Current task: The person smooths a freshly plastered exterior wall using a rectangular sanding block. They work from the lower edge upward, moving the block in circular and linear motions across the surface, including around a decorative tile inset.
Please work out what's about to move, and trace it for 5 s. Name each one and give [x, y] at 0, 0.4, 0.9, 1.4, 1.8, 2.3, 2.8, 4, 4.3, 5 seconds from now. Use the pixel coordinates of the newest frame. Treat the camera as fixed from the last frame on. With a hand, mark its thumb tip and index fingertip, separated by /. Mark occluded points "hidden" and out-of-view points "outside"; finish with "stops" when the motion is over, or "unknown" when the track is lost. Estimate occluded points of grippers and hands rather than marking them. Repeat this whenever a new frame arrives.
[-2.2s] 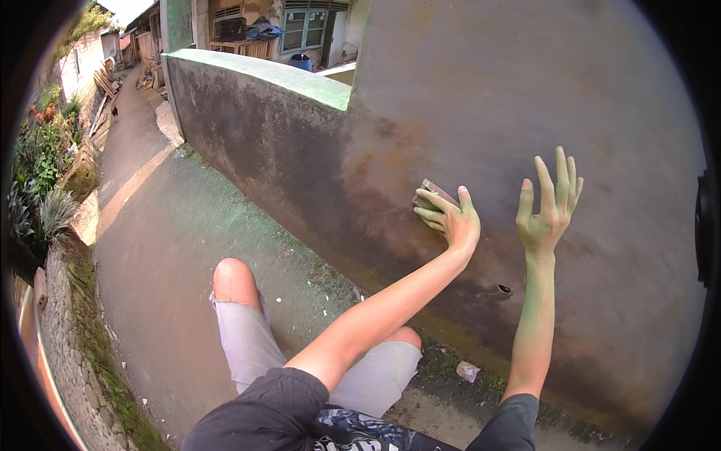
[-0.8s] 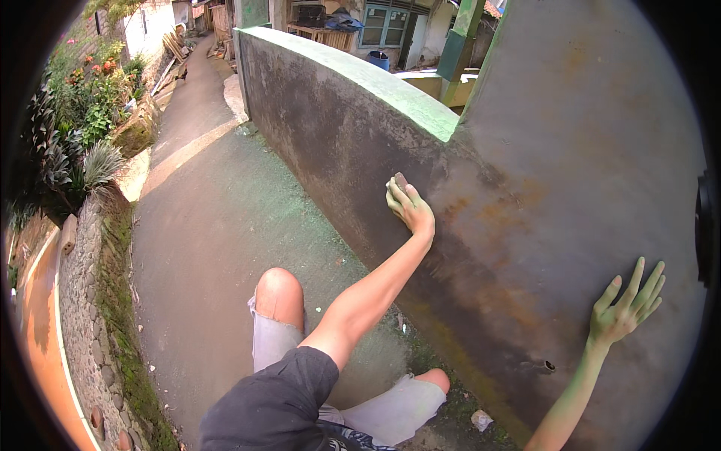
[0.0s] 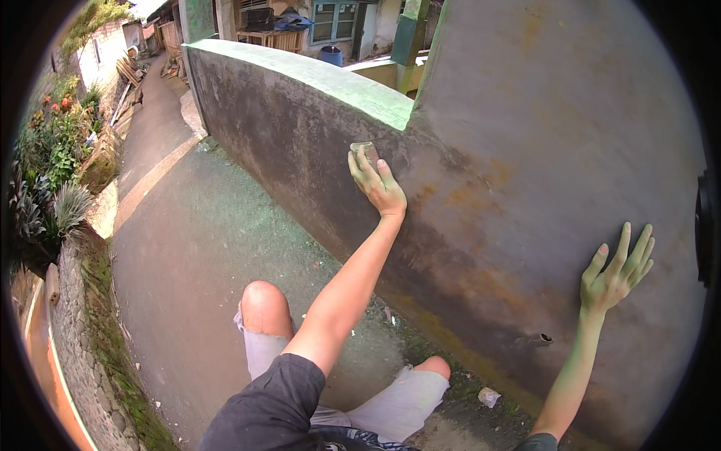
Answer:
rectangular sanding block: [364, 157] [361, 163] [337, 115] [406, 178] [409, 166] [390, 152] [439, 172] [456, 164] [491, 140] [427, 152]
left hand: [384, 158]/[361, 143] [375, 165]/[351, 153] [353, 129]/[339, 103] [408, 182]/[414, 163] [405, 170]/[405, 147] [399, 168]/[399, 145] [433, 186]/[443, 176] [432, 104]/[446, 77] [420, 68]/[457, 83] [423, 70]/[448, 87]
right hand: [610, 243]/[629, 221] [538, 210]/[562, 180] [452, 181]/[459, 149] [460, 171]/[470, 146] [479, 167]/[480, 142] [474, 164]/[477, 139] [471, 172]/[483, 146] [421, 173]/[428, 147] [455, 156]/[465, 131] [415, 159]/[398, 131]

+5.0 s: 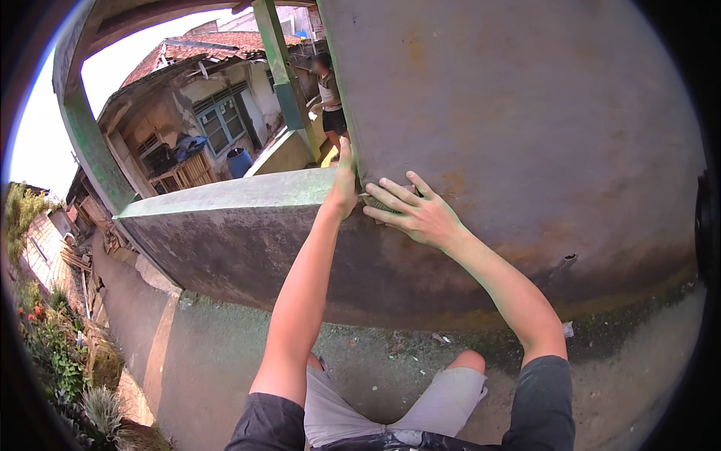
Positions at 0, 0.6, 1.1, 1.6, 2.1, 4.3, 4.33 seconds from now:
rectangular sanding block: [389, 203] [414, 88] [378, 82] [373, 168] [360, 124] [439, 211] [457, 197]
left hand: [342, 138]/[366, 136] [335, 137]/[368, 135] [332, 137]/[369, 135] [327, 140]/[368, 141] [317, 141]/[362, 137] [358, 158]/[358, 144] [363, 163]/[357, 148]
right hand: [382, 215]/[357, 203] [407, 129]/[395, 102] [373, 124]/[351, 95] [373, 174]/[342, 155] [367, 162]/[342, 144] [438, 223]/[421, 211] [452, 211]/[445, 194]

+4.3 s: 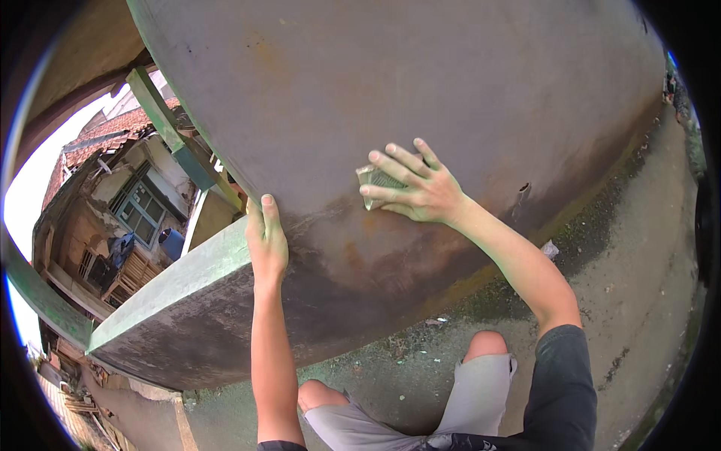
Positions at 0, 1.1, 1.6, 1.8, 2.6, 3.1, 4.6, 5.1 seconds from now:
rectangular sanding block: [382, 185] [493, 131] [418, 191] [417, 151] [322, 261] [281, 238] [353, 193] [218, 14]
left hand: [269, 196]/[258, 182] [381, 215]/[361, 187] [378, 217]/[359, 189] [378, 215]/[369, 189] [258, 251]/[246, 235] [239, 261]/[247, 245] [358, 211]/[367, 184] [237, 43]/outside
right hand: [384, 201]/[368, 189] [476, 148]/[496, 126] [406, 211]/[409, 188] [404, 179]/[403, 150] [325, 257]/[293, 264] [310, 257]/[274, 261] [404, 165]/[388, 144] [421, 188]/[410, 163]

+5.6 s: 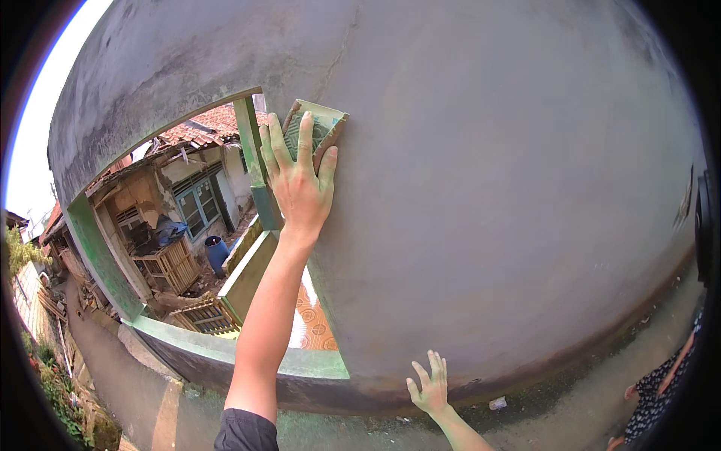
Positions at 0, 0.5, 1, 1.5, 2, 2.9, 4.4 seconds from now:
rectangular sanding block: [312, 131] [295, 65] [285, 43] [361, 87] [290, 26] [374, 42] outside
left hand: [331, 153]/[310, 118] [313, 89]/[291, 56] [313, 64]/[289, 30] [357, 101]/[347, 60] [323, 51]/[300, 21] [385, 58]/[372, 19] [439, 17]/outside
right hand: [409, 381]/[415, 363] [469, 281]/[477, 258] [487, 123]/[493, 90] [459, 117]/[463, 75] [490, 70]/[489, 33] [495, 68]/[495, 36] [549, 78]/[554, 47]

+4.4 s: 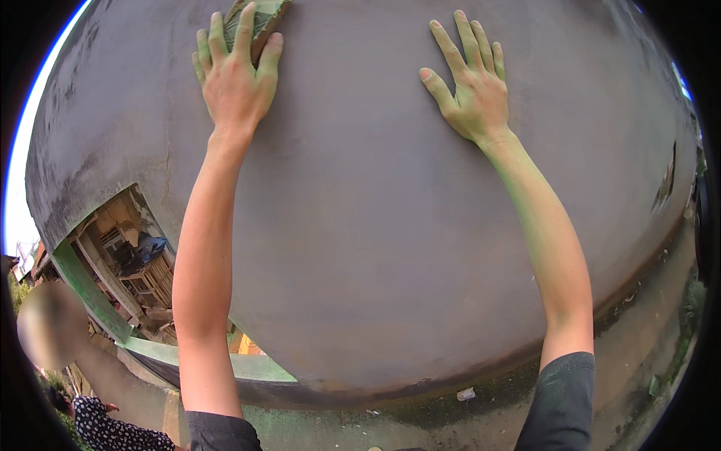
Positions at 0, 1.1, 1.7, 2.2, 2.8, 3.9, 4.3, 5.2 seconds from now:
rectangular sanding block: [256, 21] outside [234, 1] [445, 18] hidden [455, 50] [450, 18] [463, 96]
left hand: [273, 45]/[249, 13] outside outside [435, 21]/outside [457, 9]/outside [444, 84]/[462, 51] [440, 45]/[448, 8] outside
right hand: [426, 72]/[430, 27] [513, 78]/[521, 49] [523, 77]/[525, 48] [526, 84]/[528, 55] [527, 88]/[530, 58] [519, 115]/[519, 82] [519, 114]/[521, 83] [526, 112]/[525, 82]

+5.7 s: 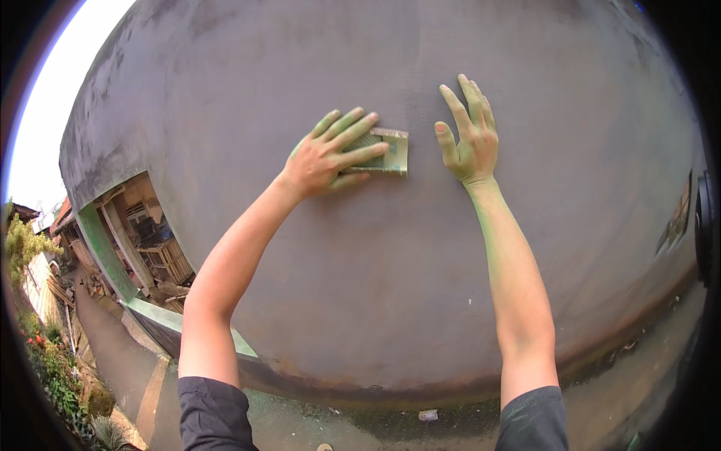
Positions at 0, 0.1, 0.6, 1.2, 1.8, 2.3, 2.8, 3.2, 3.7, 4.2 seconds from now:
rectangular sanding block: [376, 151] [331, 37] [393, 92] [415, 153] [431, 60] [427, 117] [404, 119] [382, 122] [331, 137] [359, 58]
left hand: [363, 169]/[384, 139] [334, 71]/[334, 37] [384, 98]/[400, 67] [406, 170]/[429, 140] [423, 84]/[434, 48] [370, 109]/[362, 60] unknown
right hand: [434, 118]/[443, 85] [434, 119]/[443, 86] [446, 114]/[465, 77] [442, 117]/[470, 76] [435, 122]/[466, 78] [410, 142]/[404, 112] [369, 11]/outside [371, 135]/[352, 105] [329, 151]/[309, 122] [342, 88]/[332, 58]

